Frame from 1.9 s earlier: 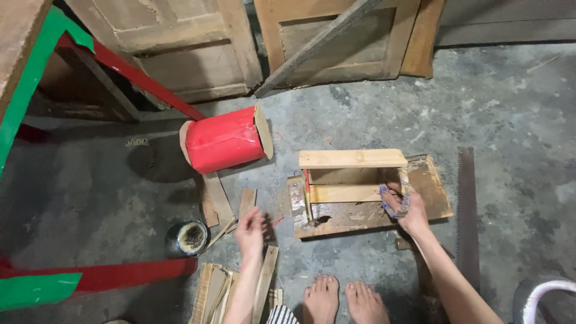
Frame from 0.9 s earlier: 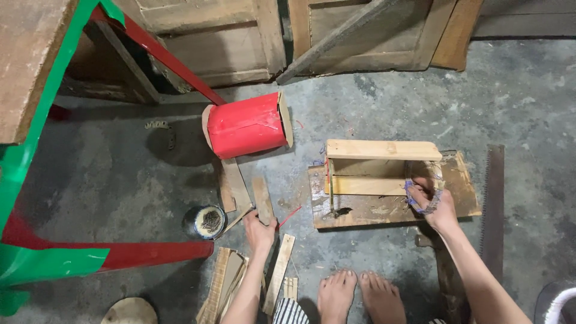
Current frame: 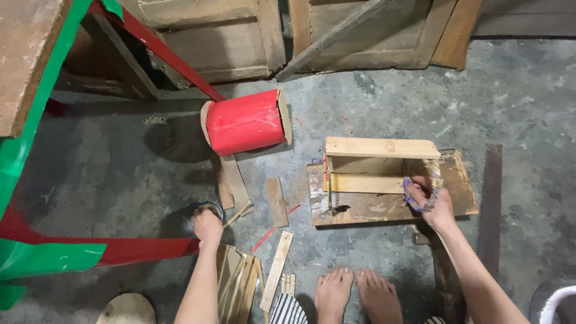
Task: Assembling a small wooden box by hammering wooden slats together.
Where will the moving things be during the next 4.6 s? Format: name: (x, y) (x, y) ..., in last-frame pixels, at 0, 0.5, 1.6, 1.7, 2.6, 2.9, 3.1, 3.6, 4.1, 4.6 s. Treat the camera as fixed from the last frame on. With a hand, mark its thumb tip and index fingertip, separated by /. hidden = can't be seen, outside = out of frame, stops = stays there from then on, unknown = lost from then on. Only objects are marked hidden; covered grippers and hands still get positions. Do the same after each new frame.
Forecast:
small metal nails: hidden hidden hidden hidden (237, 192) (293, 178) (294, 182) (292, 186) (283, 191) (278, 191)
left hand: (216, 218)/(207, 212) (206, 215)/(206, 214) (210, 220)/(207, 220) (209, 219)/(206, 218) (238, 190)/(237, 181) (285, 182)/(293, 164) (286, 186)/(296, 164) (289, 187)/(292, 169) (286, 189)/(287, 172) (274, 192)/(286, 169)

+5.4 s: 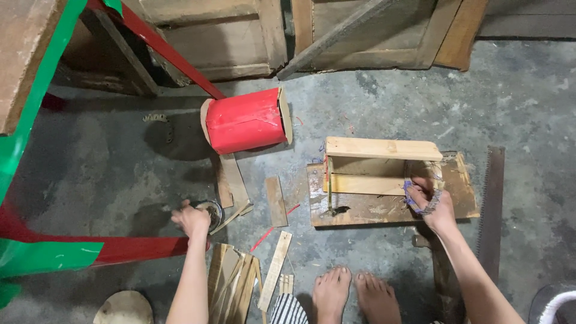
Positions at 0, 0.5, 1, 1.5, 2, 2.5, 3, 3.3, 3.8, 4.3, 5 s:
small blue-rimmed bowl of nails: (210, 214) (216, 211) (253, 182) stops
left hand: (199, 209)/(190, 204) (206, 214)/(203, 214) (237, 188)/(236, 184) (260, 187)/(254, 175) (248, 180)/(245, 170) (260, 187)/(257, 182) (258, 186)/(254, 183) (251, 184)/(249, 185) (247, 184)/(248, 176) (249, 187)/(249, 176) (254, 185)/(257, 183)

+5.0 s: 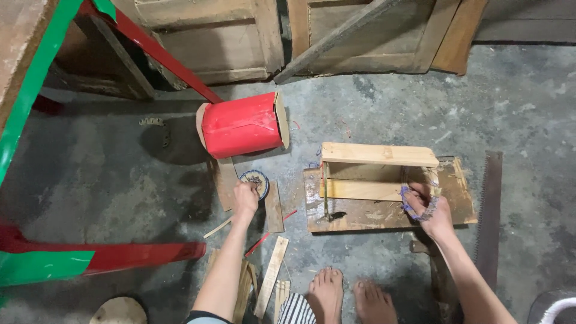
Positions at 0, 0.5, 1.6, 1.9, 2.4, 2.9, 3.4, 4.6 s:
partly built wooden box frame: (378, 176) (377, 177) (380, 176) (376, 176) (370, 179) stops
small metal nail: hidden hidden (257, 184) (258, 188) (381, 225) (400, 183) (395, 183) (401, 185)
left hand: (254, 188)/(257, 187) (254, 186)/(253, 188) (256, 188)/(255, 180) (260, 190)/(261, 184) (385, 230)/(388, 230) (398, 192)/(402, 182) (396, 192)/(397, 180) (400, 188)/(403, 186)

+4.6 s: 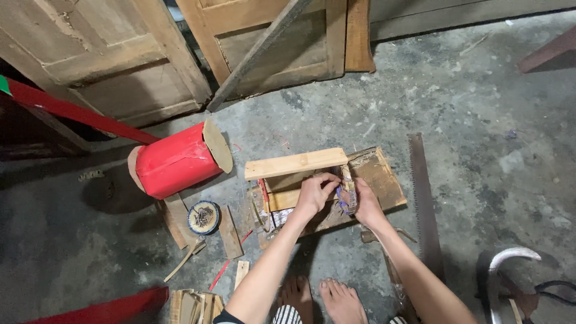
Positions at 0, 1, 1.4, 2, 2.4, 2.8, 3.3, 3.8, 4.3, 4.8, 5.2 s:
claw hammer with wooden handle: (391, 264) (391, 264) (391, 264) (391, 264) (391, 264) (389, 258) (412, 249) (371, 210) (372, 212) (374, 212) (378, 210)
left hand: (336, 185)/(338, 182) (338, 189)/(339, 187) (339, 193)/(338, 192) stops
right hand: (340, 196)/(341, 186) (339, 196)/(342, 187) (340, 198)/(344, 185) (342, 198)/(343, 184) (377, 205)/(366, 196) (385, 270)/(398, 262) (404, 264)/(415, 244) (369, 224)/(373, 201) (370, 226)/(371, 204) (367, 220)/(368, 197) (375, 215)/(371, 213)

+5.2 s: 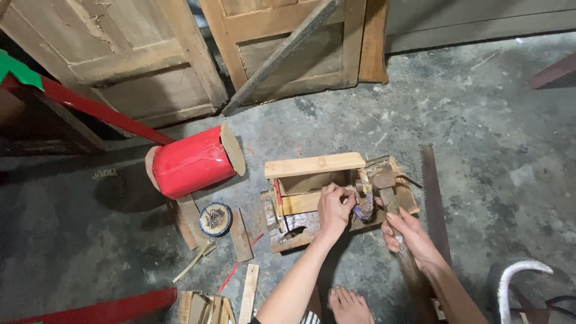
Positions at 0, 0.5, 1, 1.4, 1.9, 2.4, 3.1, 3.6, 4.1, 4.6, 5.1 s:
claw hammer with wooden handle: (394, 214) (390, 218) (391, 216) (392, 217) (395, 218) (393, 221) (394, 222) (393, 221) (399, 235) (404, 256) (409, 252)
left hand: (354, 199)/(350, 198) (352, 199)/(349, 198) (351, 199)/(350, 198) (352, 198)/(349, 197) (352, 197)/(349, 195) (352, 197)/(349, 195) (370, 217)/(353, 195) (360, 216)/(351, 194) stops
right hand: (389, 220)/(386, 217) (385, 221)/(381, 219) (386, 221)/(381, 214) (389, 221)/(380, 209) (393, 227)/(386, 219) (390, 227)/(380, 214) (391, 227)/(381, 214) (390, 226)/(382, 216) (394, 244)/(405, 226) (403, 262)/(414, 254) (365, 213)/(360, 214)

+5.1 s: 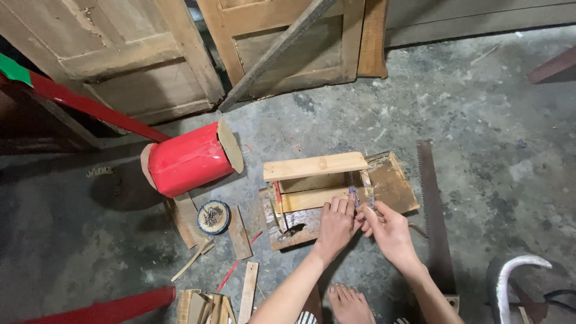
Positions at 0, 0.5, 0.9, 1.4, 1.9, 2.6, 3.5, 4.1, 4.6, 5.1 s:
claw hammer with wooden handle: (409, 252) (409, 252) (409, 252) (405, 258) (412, 252) (388, 220) (385, 220) (385, 217) (386, 225) (387, 220)
left hand: (361, 216)/(351, 192) (364, 223)/(364, 212) (362, 220)/(365, 211) stops
right hand: (366, 212)/(360, 213) (366, 213)/(363, 211) (373, 215)/(370, 210) (402, 286)/(420, 278) (411, 284)/(426, 273) (390, 250)/(398, 228) (393, 245)/(397, 221) (392, 242)/(397, 219) (393, 253)/(397, 228) (392, 245)/(398, 221)

